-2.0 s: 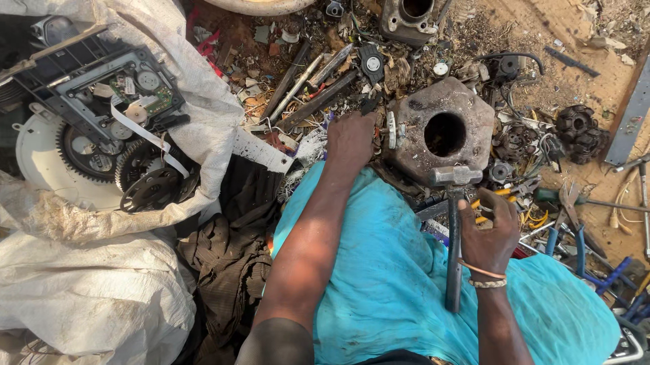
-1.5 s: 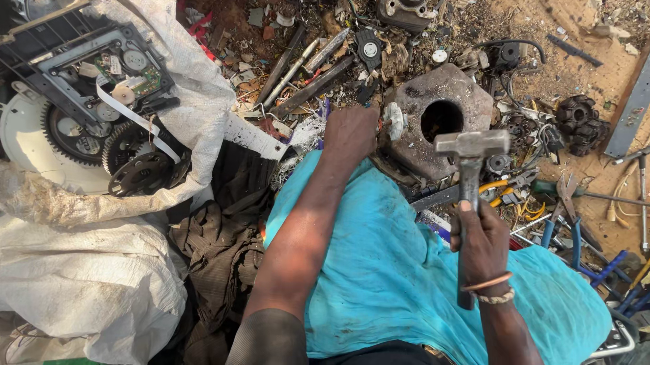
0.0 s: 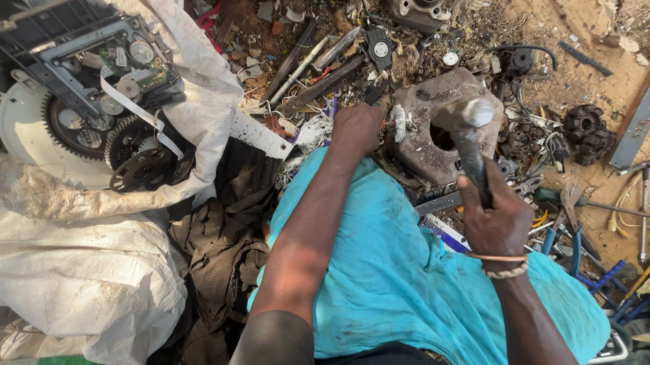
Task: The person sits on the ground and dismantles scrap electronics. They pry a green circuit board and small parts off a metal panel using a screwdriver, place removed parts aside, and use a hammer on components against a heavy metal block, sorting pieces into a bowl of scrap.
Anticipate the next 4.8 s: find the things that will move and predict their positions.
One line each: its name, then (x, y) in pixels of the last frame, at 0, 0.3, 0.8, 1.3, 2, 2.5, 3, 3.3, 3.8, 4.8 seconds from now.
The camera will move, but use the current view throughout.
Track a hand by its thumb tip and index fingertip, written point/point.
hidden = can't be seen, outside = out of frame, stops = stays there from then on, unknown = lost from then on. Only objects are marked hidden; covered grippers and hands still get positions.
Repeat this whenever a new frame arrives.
steel hammer: (470, 152) (455, 151) (440, 148) (445, 151) (530, 137) (511, 146) (504, 142) (448, 148) (580, 158) (444, 148)
motor armature with white plastic fan: (394, 123) (392, 124) (392, 124) (389, 123) (390, 124) (390, 124) (389, 124) (389, 123) (388, 122) (309, 76)
left hand: (367, 124)/(372, 122) (368, 128)/(373, 126) (368, 125)/(372, 124) (366, 123)/(372, 122) (367, 122)/(374, 120) (364, 128)/(370, 118) (367, 123)/(373, 119) (365, 122)/(371, 116) (362, 129)/(371, 116) (338, 85)/(321, 74)
right hand: (461, 177)/(484, 155) (445, 172)/(464, 153) (446, 174)/(465, 149) (448, 172)/(469, 144) (503, 172)/(539, 140) (495, 183)/(527, 148) (488, 178)/(524, 146) (453, 170)/(477, 136) (539, 195)/(544, 172) (423, 170)/(426, 165)

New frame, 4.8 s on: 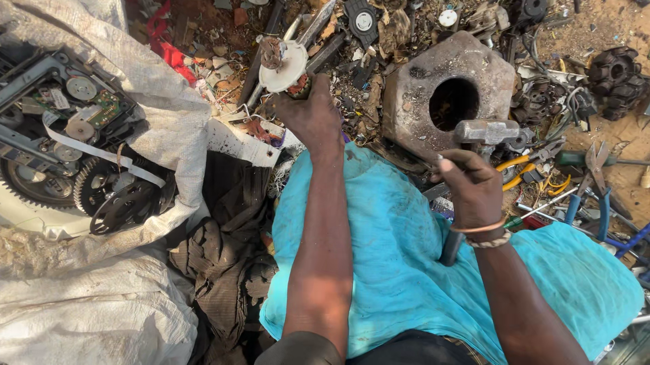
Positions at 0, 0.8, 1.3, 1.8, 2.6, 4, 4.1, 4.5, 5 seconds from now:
motor armature with white plastic fan: (286, 71) (282, 68) (293, 64) (299, 62) (311, 57) (417, 98) (419, 102) (437, 103) (422, 118)
small round copper commutator: hidden hidden hidden hidden hidden (446, 97) (444, 102) (462, 91) (476, 99)
left hand: (321, 76)/(300, 65) (316, 72)/(294, 58) (327, 71)/(303, 57) (330, 69)/(305, 54) (338, 58)/(308, 45) (409, 108)/(406, 75) (412, 110)/(410, 75) (430, 135)/(431, 86) (418, 146)/(420, 106)
right hand: (429, 159)/(432, 152) (362, 139)/(363, 130) (430, 142)/(417, 134) (405, 120)/(417, 109) (443, 106)/(440, 94) (422, 126)/(450, 76) (428, 129)/(452, 78) (460, 100)/(486, 76) (449, 134)/(442, 93)

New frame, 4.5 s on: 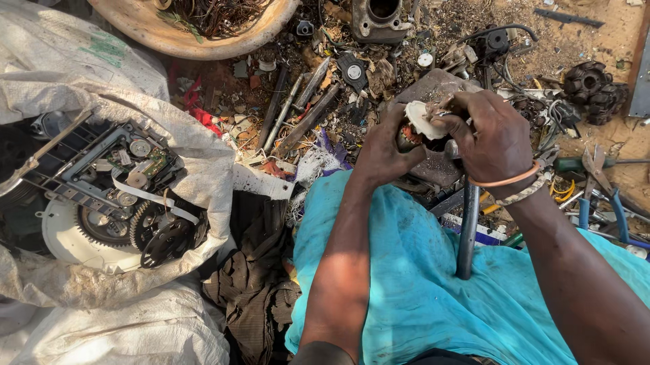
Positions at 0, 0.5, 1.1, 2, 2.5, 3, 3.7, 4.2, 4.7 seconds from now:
steel hammer: (471, 203) (471, 203) (471, 203) (471, 203) (471, 203) (471, 203) (471, 203) (481, 187) (446, 176)
motor armature with white plastic fan: (419, 124) (409, 137) (363, 117) (344, 130) stops
small round copper commutator: (439, 112) (452, 116) (468, 122) (497, 237) (493, 236) (470, 222) (406, 151) (388, 147) (391, 151)
left hand: (422, 152)/(415, 111) (413, 162)/(409, 129) (373, 132)/(357, 110) (417, 162)/(414, 156) (450, 195)/(466, 182) (267, 80)/(259, 75) (415, 161)/(410, 137) (395, 156)/(390, 134) (398, 157)/(394, 142)
right hand: (438, 119)/(457, 97) (433, 147)/(424, 115) (492, 113)/(463, 109) (519, 239)/(495, 226) (511, 235)/(488, 224) (491, 222)/(469, 211) (487, 183)/(502, 176) (472, 196)/(469, 204) (443, 198)/(456, 178)

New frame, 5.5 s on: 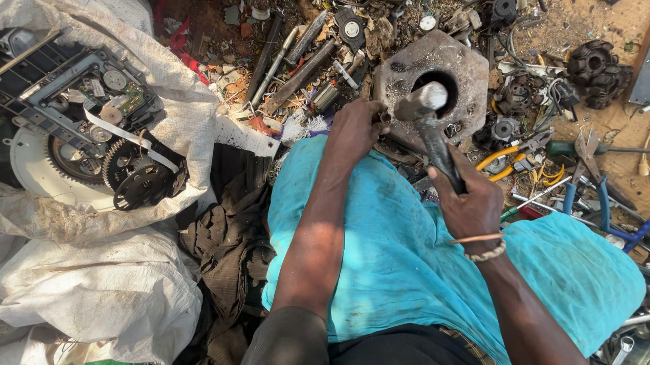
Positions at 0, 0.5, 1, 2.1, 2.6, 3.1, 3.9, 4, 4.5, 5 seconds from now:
steel hammer: (433, 137) (436, 138) (435, 144) (445, 140) (442, 137) (440, 139) (450, 173) (455, 190) stops
small round copper commutator: (383, 118) (384, 118) (382, 119) (385, 117) (392, 116) (387, 116) (365, 81) (364, 80) (366, 78) (364, 75)
left hand: (387, 129)/(384, 107) (387, 130)/(386, 108) (389, 132)/(386, 108) (390, 132)/(388, 111) (389, 130)/(389, 110) (388, 129)/(388, 107) (370, 91)/(365, 76) (368, 90)/(363, 73) (371, 88)/(366, 72) (369, 84)/(361, 67)
right hand: (430, 173)/(452, 147) (436, 172)/(457, 142) (434, 172)/(453, 141) (444, 177)/(468, 142) (443, 175)/(464, 140) (437, 171)/(456, 140) (424, 143)/(436, 122) (407, 133)/(405, 106) (404, 123)/(398, 110) (430, 101)/(428, 98)

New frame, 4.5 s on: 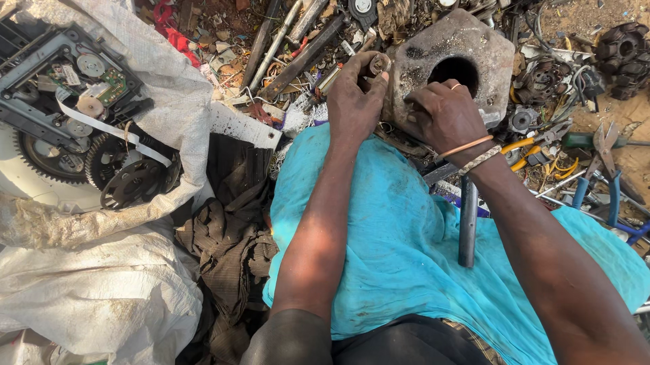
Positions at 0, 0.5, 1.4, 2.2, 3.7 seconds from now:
small round copper commutator: (379, 64) (377, 60) (341, 43) (359, 40) hidden
left hand: (384, 76)/(378, 57) (382, 71)/(374, 51) (350, 50)/(339, 38) (373, 53)/(359, 35) (417, 348)/(410, 341)
right hand: (417, 114)/(411, 100) (449, 94)/(447, 90) (436, 171)/(424, 174) (449, 194)/(442, 174) (553, 244)/(559, 231)

